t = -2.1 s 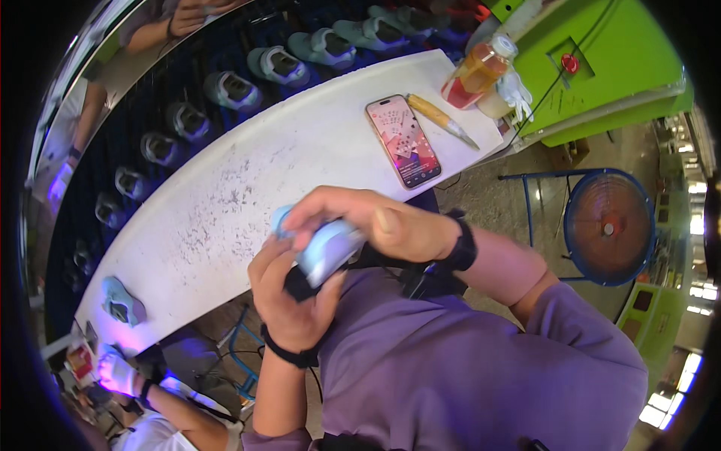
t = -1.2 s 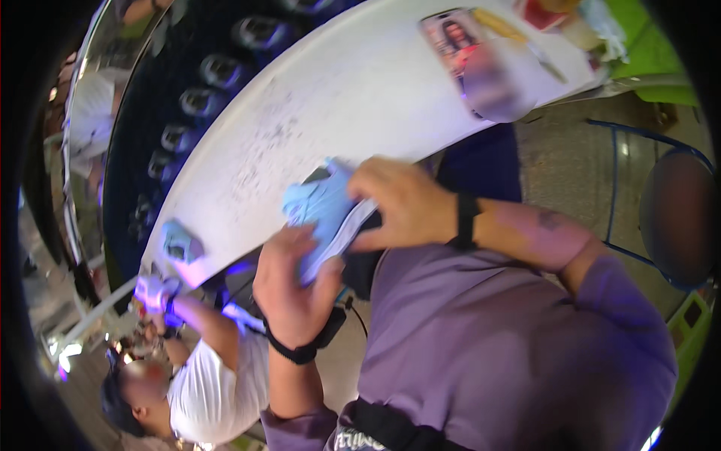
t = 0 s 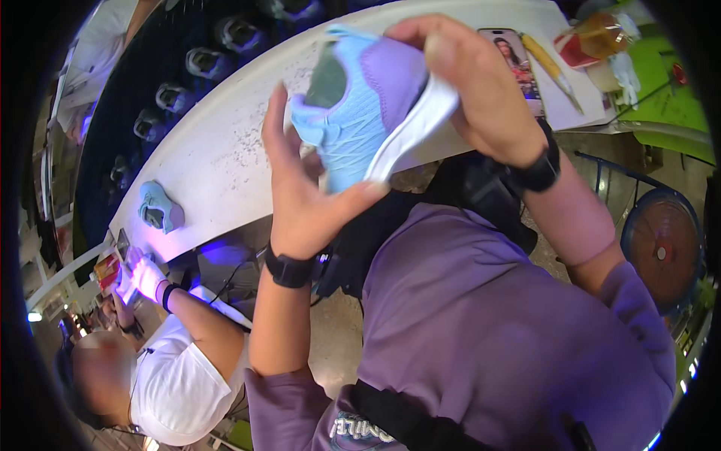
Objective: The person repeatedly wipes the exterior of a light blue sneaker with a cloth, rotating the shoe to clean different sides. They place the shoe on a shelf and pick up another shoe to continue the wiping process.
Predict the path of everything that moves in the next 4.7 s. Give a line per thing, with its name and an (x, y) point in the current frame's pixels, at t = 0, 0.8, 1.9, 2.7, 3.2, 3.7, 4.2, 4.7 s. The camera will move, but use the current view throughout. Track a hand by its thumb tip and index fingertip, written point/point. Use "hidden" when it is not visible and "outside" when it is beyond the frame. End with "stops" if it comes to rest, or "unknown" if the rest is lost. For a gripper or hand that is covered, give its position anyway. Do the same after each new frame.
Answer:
light blue sneaker: (358, 107) (321, 148) (355, 191) (390, 101) hidden hidden hidden hidden
white and purple shoe sole: (412, 130) (372, 95) (368, 220) (410, 126) hidden hidden hidden hidden
light blue sneaker: (171, 98) (171, 98) (171, 98) (171, 98) (161, 107) (171, 107) (305, 123) (300, 113)
left hand: (379, 174)/(293, 99) (328, 170)/(301, 133) (389, 227)/(338, 181) (303, 167)/(283, 112) (184, 89)/(173, 106) (181, 91)/(168, 107) (273, 132)/(274, 116) (334, 135)/(319, 98)
right hand: (403, 69)/(378, 44) (353, 100)/(325, 45) (387, 211)/(355, 142) (466, 113)/(429, 57) unknown

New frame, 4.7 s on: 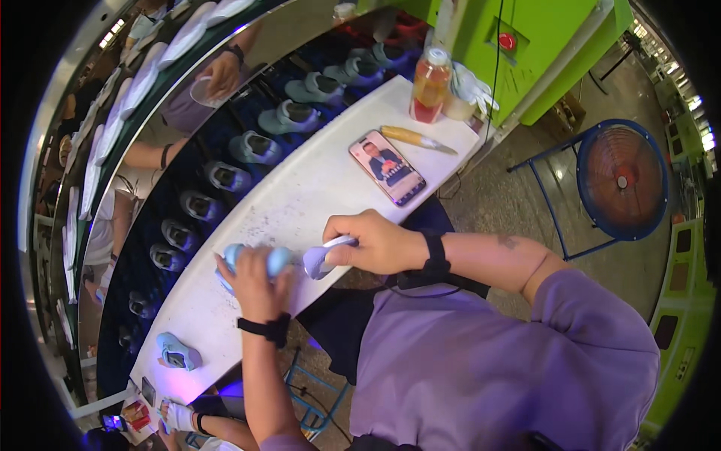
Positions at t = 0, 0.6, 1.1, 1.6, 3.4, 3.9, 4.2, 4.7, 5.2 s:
light blue sneaker: (257, 264) (317, 247) (337, 269) (339, 269) (324, 289) (306, 305) (299, 260) (285, 263) (290, 276)
white and purple shoe sole: (324, 257) (352, 269) (371, 296) (371, 297) (344, 327) (324, 332) (337, 276) (291, 253) (292, 240)
left hand: (286, 271)/(266, 249) (353, 289)/(326, 281) (370, 307)/(346, 311) (370, 306)/(346, 313) (362, 325)/(322, 312) (326, 326)/(290, 323) (316, 295)/(274, 273) (320, 272)/(284, 245) (307, 292)/(279, 273)
right hand: (330, 259)/(329, 250) (348, 258)/(350, 259) (373, 299)/(376, 271) (378, 298)/(383, 270) (356, 308)/(356, 287) (332, 316)/(324, 294) (321, 236)/(313, 218) (304, 278)/(258, 244) (295, 250)/(266, 220)

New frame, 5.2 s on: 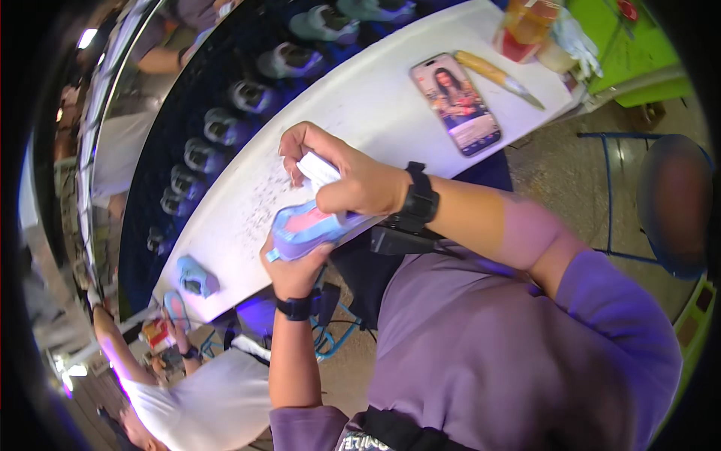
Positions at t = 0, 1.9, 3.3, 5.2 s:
light blue sneaker: (176, 202) (180, 194) (278, 255) (350, 225)
white and purple shoe sole: hidden hidden (362, 253) (414, 228)
left hand: (330, 244)/(303, 213) (192, 178)/(182, 197) (299, 228)/(304, 191) (426, 234)/(384, 228)

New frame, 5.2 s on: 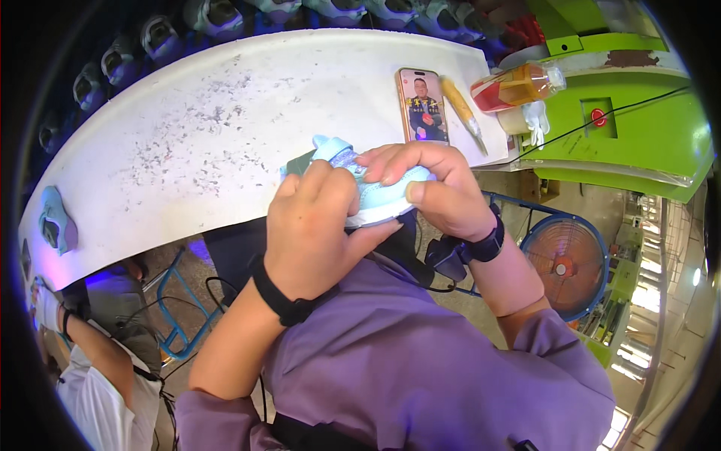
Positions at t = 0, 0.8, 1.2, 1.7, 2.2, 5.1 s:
light blue sneaker: (366, 183) (272, 237) (250, 237) (267, 116) (237, 162) hidden
white and purple shoe sole: (377, 218) (290, 292) (258, 280) (330, 133) (277, 142) hidden
left hand: (373, 229)/(342, 209) (321, 309)/(259, 250) (276, 295)/(221, 243) (298, 201)/(222, 102) (281, 195)/(255, 135) (122, 94)/(124, 83)
right hand: (411, 193)/(380, 183) (307, 282)/(314, 260) (274, 262)/(284, 237) (337, 57)/(292, 67) (274, 204)/(231, 130) unknown

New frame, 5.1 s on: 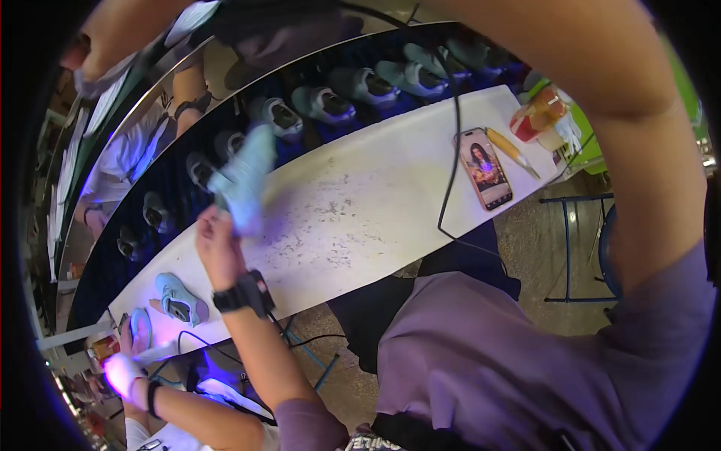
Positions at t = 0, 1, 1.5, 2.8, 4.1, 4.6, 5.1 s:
light blue sneaker: (244, 180) (426, 239) (433, 262) (458, 231) (379, 296) (390, 221) (342, 257)
white and purple shoe sole: (99, 77) (460, 261) (455, 291) (473, 251) (393, 320) (438, 216) (352, 218)
left hand: (229, 208)/(224, 198) (429, 246)/(403, 226) (450, 302)/(428, 301) (460, 265)/(445, 256) (406, 324)/(364, 312) (413, 258)/(339, 207) (364, 270)/(328, 238)
right hand: (126, 47)/(122, 27) (464, 244)/(454, 250) (468, 302)/(473, 276) (489, 237)/(474, 228) (397, 310)/(405, 287) (425, 157)/(394, 174) (355, 247)/(329, 226)

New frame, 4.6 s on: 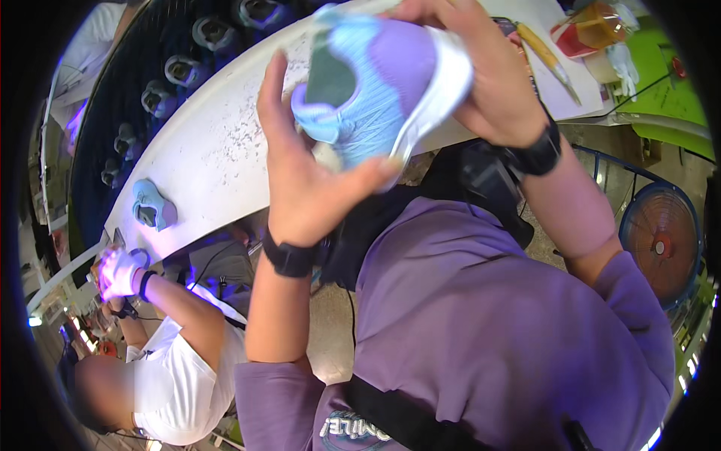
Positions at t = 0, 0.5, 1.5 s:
light blue sneaker: (360, 90) (296, 139) (407, 182)
white and purple shoe sole: (437, 96) (308, 85) (449, 165)
left hand: (392, 151)/(294, 72) (330, 162)/(292, 117) (425, 215)/(371, 142)
right hand: (421, 2)/(377, 30) (304, 124)/(274, 96) (453, 236)/(386, 108)

